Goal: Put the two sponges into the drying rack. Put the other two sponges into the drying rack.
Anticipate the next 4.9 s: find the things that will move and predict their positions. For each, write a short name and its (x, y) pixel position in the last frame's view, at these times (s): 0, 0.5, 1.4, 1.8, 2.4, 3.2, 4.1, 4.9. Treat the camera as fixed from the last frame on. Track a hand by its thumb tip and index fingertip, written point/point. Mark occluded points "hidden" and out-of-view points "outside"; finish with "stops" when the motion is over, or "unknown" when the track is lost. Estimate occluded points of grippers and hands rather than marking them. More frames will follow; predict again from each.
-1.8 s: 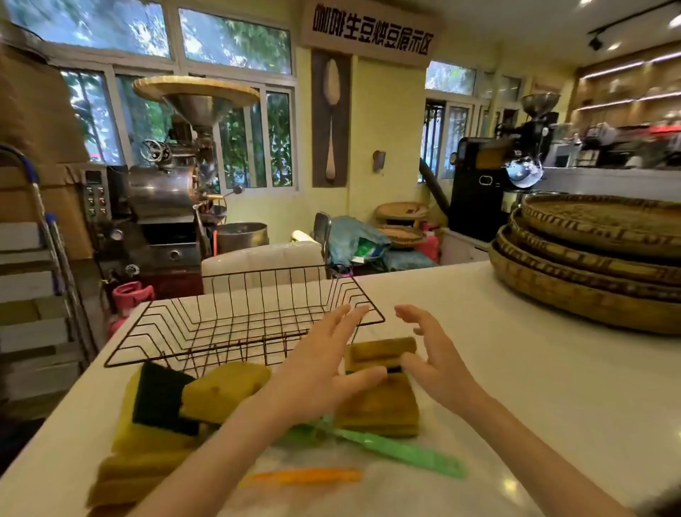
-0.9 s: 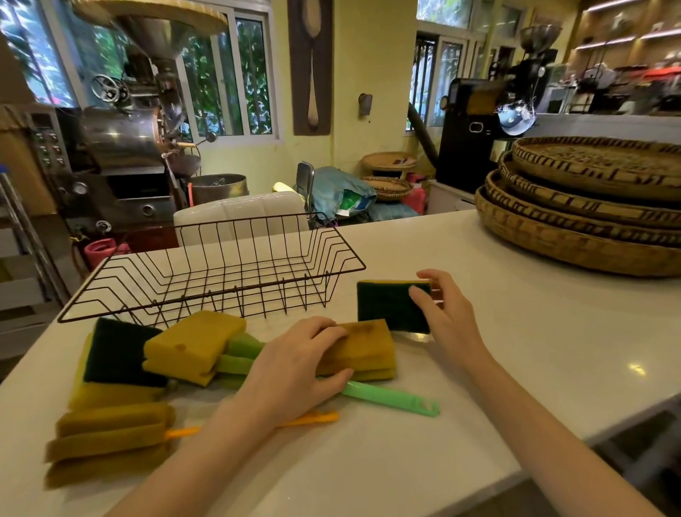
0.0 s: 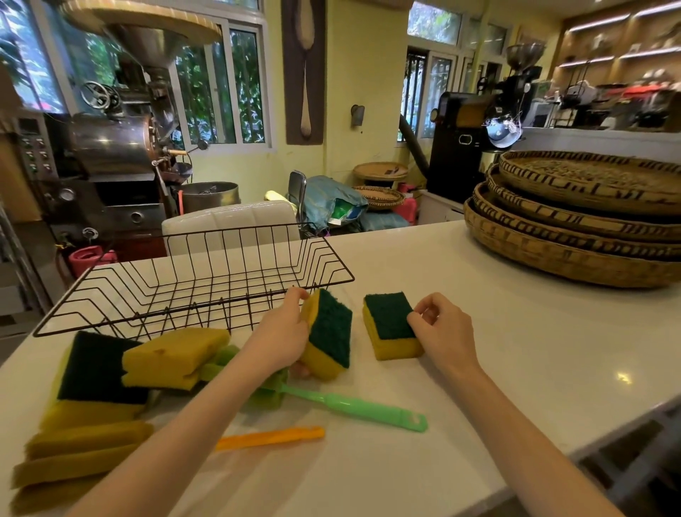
yellow sponge with green scouring pad: (392, 325) (388, 327) (395, 324) (406, 241) (296, 199) (278, 256) (276, 258) (275, 262)
yellow sponge with green scouring pad: (326, 334) (331, 339) (351, 340) (360, 265) (252, 238) (249, 270) (241, 263) (231, 265)
yellow sponge with green scouring pad: (176, 357) (176, 357) (176, 357) (176, 357) (176, 357) (176, 357) (176, 357) (173, 373)
left hand: (309, 310)/(312, 289) (317, 318)/(320, 312) (358, 362)/(356, 327) (372, 284)/(364, 254) (256, 256)/(253, 229) (258, 282)/(251, 262) (245, 272)/(247, 249) (122, 400)/(129, 344)
right hand: (410, 312)/(412, 311) (387, 321)/(381, 322) (401, 344)/(388, 311) (412, 267)/(397, 230) (301, 229)/(301, 196) (287, 275)/(272, 251) (263, 272)/(255, 241) (134, 414)/(119, 335)

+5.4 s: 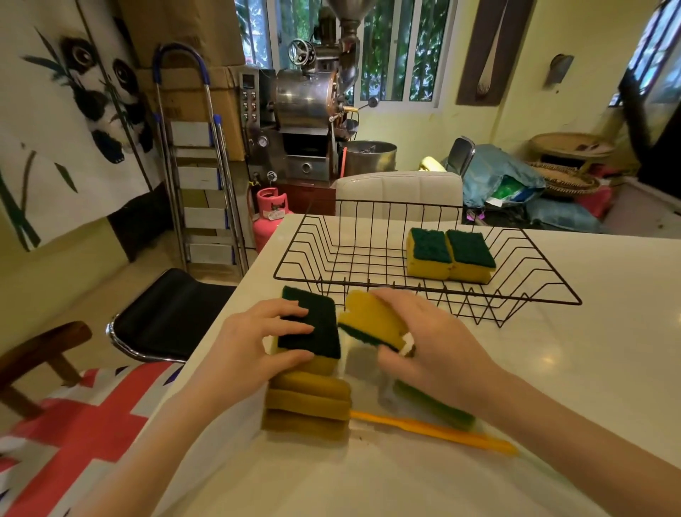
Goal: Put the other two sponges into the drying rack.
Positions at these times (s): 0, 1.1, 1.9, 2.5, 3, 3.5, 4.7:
yellow sponge with green scouring pad: (373, 320) (328, 367) (355, 298) (419, 221) (390, 239) (386, 251) (388, 248)
yellow sponge with dark green scouring pad: (308, 330) (257, 364) (279, 291) (360, 232) (346, 253) (345, 254) (347, 243)
left hand: (308, 352)/(320, 320) (265, 399)/(278, 344) (289, 318)/(306, 261) (364, 248)/(374, 203) (351, 262)/(368, 225) (350, 261)/(365, 230) (443, 320)/(458, 240)
right hand: (364, 343)/(361, 279) (313, 359)/(304, 320) (360, 320)/(335, 271) (418, 237)/(411, 187) (387, 251)/(381, 216) (383, 259)/(377, 231) (442, 282)/(438, 212)

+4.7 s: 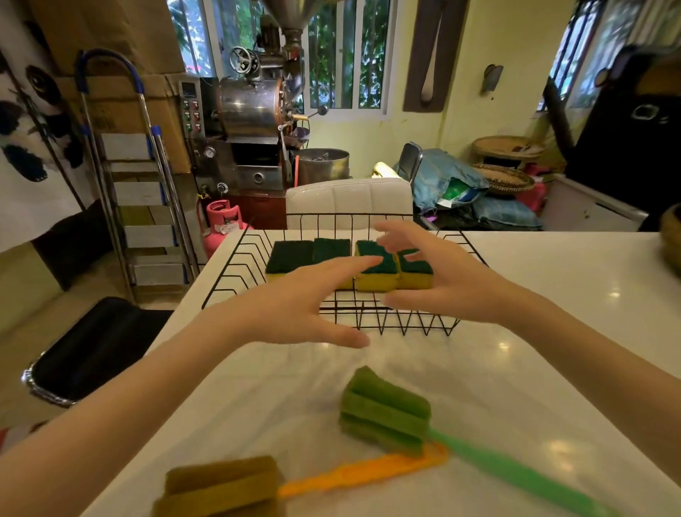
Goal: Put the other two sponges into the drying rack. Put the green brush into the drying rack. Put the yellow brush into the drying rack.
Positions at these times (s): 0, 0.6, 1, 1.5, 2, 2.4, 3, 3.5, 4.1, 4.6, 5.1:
green sponge brush: (452, 443) (454, 445) (444, 409) (401, 274) (343, 275) (329, 287) (333, 291) stops
yellow sponge brush with orange handle: (300, 486) (300, 486) (300, 486) (300, 486) (300, 486) (300, 486) (300, 486) (300, 486) (296, 483) (325, 366) (379, 206)
left hand: (376, 340)/(388, 251) (404, 451)/(433, 387) (401, 422)/(422, 368) (369, 294)/(386, 244) (311, 286)/(321, 255) (299, 297)/(306, 269) (300, 290)/(304, 262) (288, 373)/(297, 293) outside/(290, 457) (292, 392)/(312, 334) (302, 163)/(338, 174)
right hand: (375, 297)/(366, 223) (480, 487)/(439, 396) (473, 421)/(446, 401) (433, 280)/(420, 268) (385, 272)/(375, 278) (365, 294)/(359, 294) (361, 277)/(342, 263) (313, 407)/(283, 336) (342, 489)/(316, 466) (359, 372)/(339, 359) (384, 257)/(373, 244)

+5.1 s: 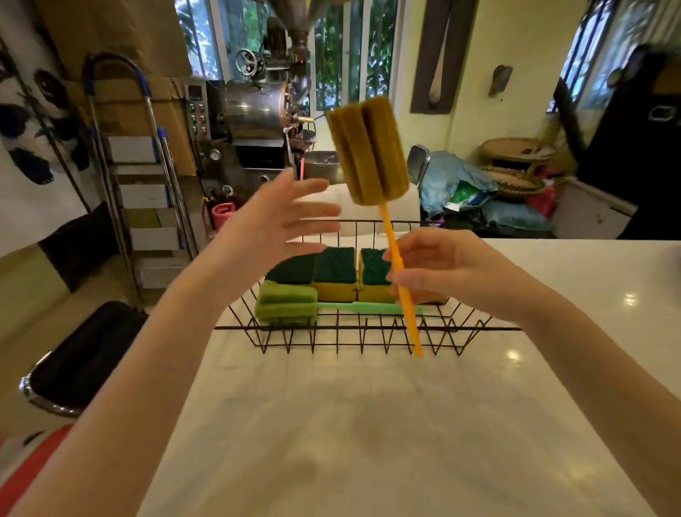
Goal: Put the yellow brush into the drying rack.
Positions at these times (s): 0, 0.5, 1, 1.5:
yellow sponge brush with orange handle: (387, 224) (420, 218) (372, 288) (376, 323)
left hand: (302, 176)/(341, 187) (366, 271)/(379, 266) (320, 299)/(333, 293) (332, 325)/(348, 320)
right hand: (392, 281)/(380, 266) (383, 247)/(379, 229) (428, 285)/(403, 249) (426, 325)/(415, 305)

